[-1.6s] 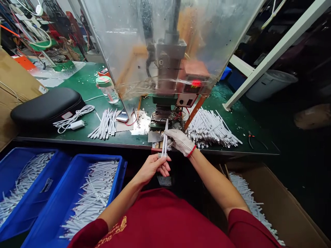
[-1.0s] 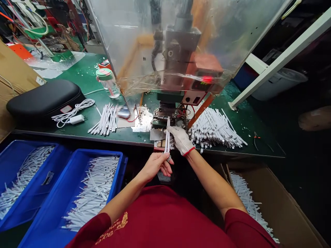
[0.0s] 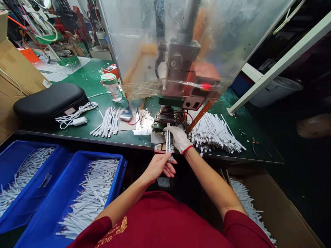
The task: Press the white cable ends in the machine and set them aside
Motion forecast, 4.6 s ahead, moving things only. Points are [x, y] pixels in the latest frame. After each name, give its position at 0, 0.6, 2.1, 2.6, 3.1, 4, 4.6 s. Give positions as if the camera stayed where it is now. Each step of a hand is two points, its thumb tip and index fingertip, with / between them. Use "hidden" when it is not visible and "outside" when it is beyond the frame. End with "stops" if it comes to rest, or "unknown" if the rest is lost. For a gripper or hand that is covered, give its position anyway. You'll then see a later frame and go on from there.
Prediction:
pair of short white cables: [168, 141] [166, 143] [97, 131] [97, 129] [97, 129] hidden hidden
pair of short white cables: hidden hidden hidden hidden [231, 118] [190, 146] [178, 143]
left hand: [172, 151]/[176, 163] [171, 151]/[176, 164] [113, 131]/[105, 134] [114, 143]/[112, 146] [142, 156]/[143, 153] [186, 164]/[188, 171] [178, 168]/[178, 171]
right hand: [167, 126]/[165, 129] [166, 124]/[165, 128] [218, 132]/[221, 132] [225, 130]/[226, 131] [230, 125]/[230, 128] [187, 145]/[189, 152] [177, 143]/[178, 149]

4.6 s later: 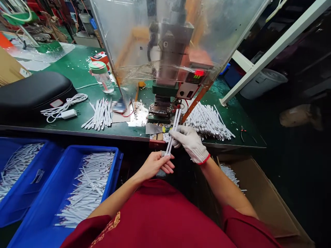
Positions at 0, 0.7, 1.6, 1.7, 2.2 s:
pair of short white cables: [173, 132] [163, 129] [163, 131] stops
left hand: [173, 156]/[173, 159] [167, 144]/[168, 155] [167, 140]/[171, 152] stops
right hand: [171, 131]/[173, 137] [161, 124]/[161, 128] [162, 117]/[160, 120] stops

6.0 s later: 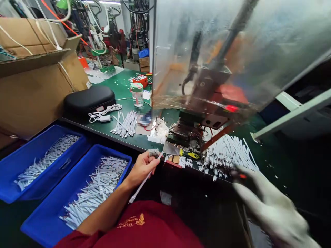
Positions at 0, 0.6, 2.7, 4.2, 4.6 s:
pair of short white cables: [145, 180] [153, 192] hidden hidden hidden
pair of short white cables: hidden hidden [278, 156] [192, 164] [182, 154]
small red and black cutting pliers: hidden [183, 170] hidden [290, 189] [290, 189]
left hand: [160, 158]/[160, 156] [170, 171]/[171, 164] [152, 178]/[154, 177] [188, 190]/[187, 193] [185, 174]/[184, 177]

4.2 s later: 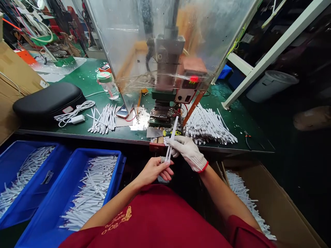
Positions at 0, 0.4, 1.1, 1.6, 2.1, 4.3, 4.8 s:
pair of short white cables: [172, 139] [162, 133] [163, 132] [163, 134] [163, 135] hidden hidden
left hand: [171, 161]/[173, 164] [167, 149]/[168, 152] [166, 147]/[168, 156] [166, 143]/[171, 153] [166, 143]/[171, 154] [155, 153]/[169, 148] unknown
right hand: [170, 140]/[169, 145] [161, 130]/[159, 134] [161, 127]/[160, 132] [162, 123]/[161, 126] [163, 119]/[161, 123] [228, 126]/[230, 128] [226, 124]/[229, 124]

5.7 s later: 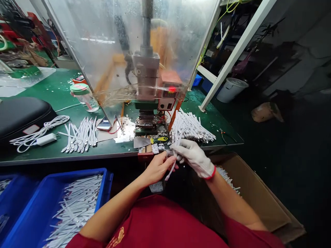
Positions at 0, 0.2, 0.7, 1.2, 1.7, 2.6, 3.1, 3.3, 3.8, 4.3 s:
pair of short white cables: [174, 157] [169, 154] [162, 148] [158, 148] [150, 143] [149, 142] [150, 143] [150, 142] [150, 143] [151, 152]
left hand: [175, 155]/[176, 162] [164, 161]/[164, 170] [160, 170]/[159, 171] [158, 170]/[160, 174] [154, 157]/[156, 162] [154, 155]/[156, 164] [154, 152]/[159, 163] [153, 151]/[159, 162] [154, 151]/[159, 162] [151, 168]/[154, 180]
right hand: [174, 146]/[175, 150] [169, 145]/[169, 148] [160, 140]/[163, 144] [157, 142]/[158, 146] [148, 139]/[150, 144] [149, 138]/[149, 142] [148, 127]/[146, 130] [147, 127]/[146, 131] [147, 127]/[146, 131] [153, 130]/[152, 133]

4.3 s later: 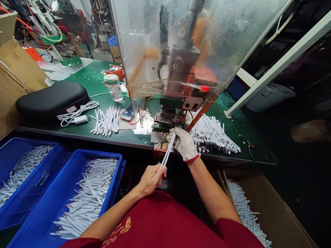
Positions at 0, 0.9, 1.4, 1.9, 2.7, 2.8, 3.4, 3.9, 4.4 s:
pair of short white cables: hidden hidden hidden [248, 120] [186, 148] [185, 144] [168, 138] stops
right hand: [174, 128]/[172, 131] [197, 146]/[196, 145] [229, 138]/[228, 140] [239, 123]/[239, 127] [184, 145]/[184, 149] [182, 146]/[181, 150] [167, 137]/[165, 141] [166, 136]/[165, 140] [167, 126]/[165, 129]

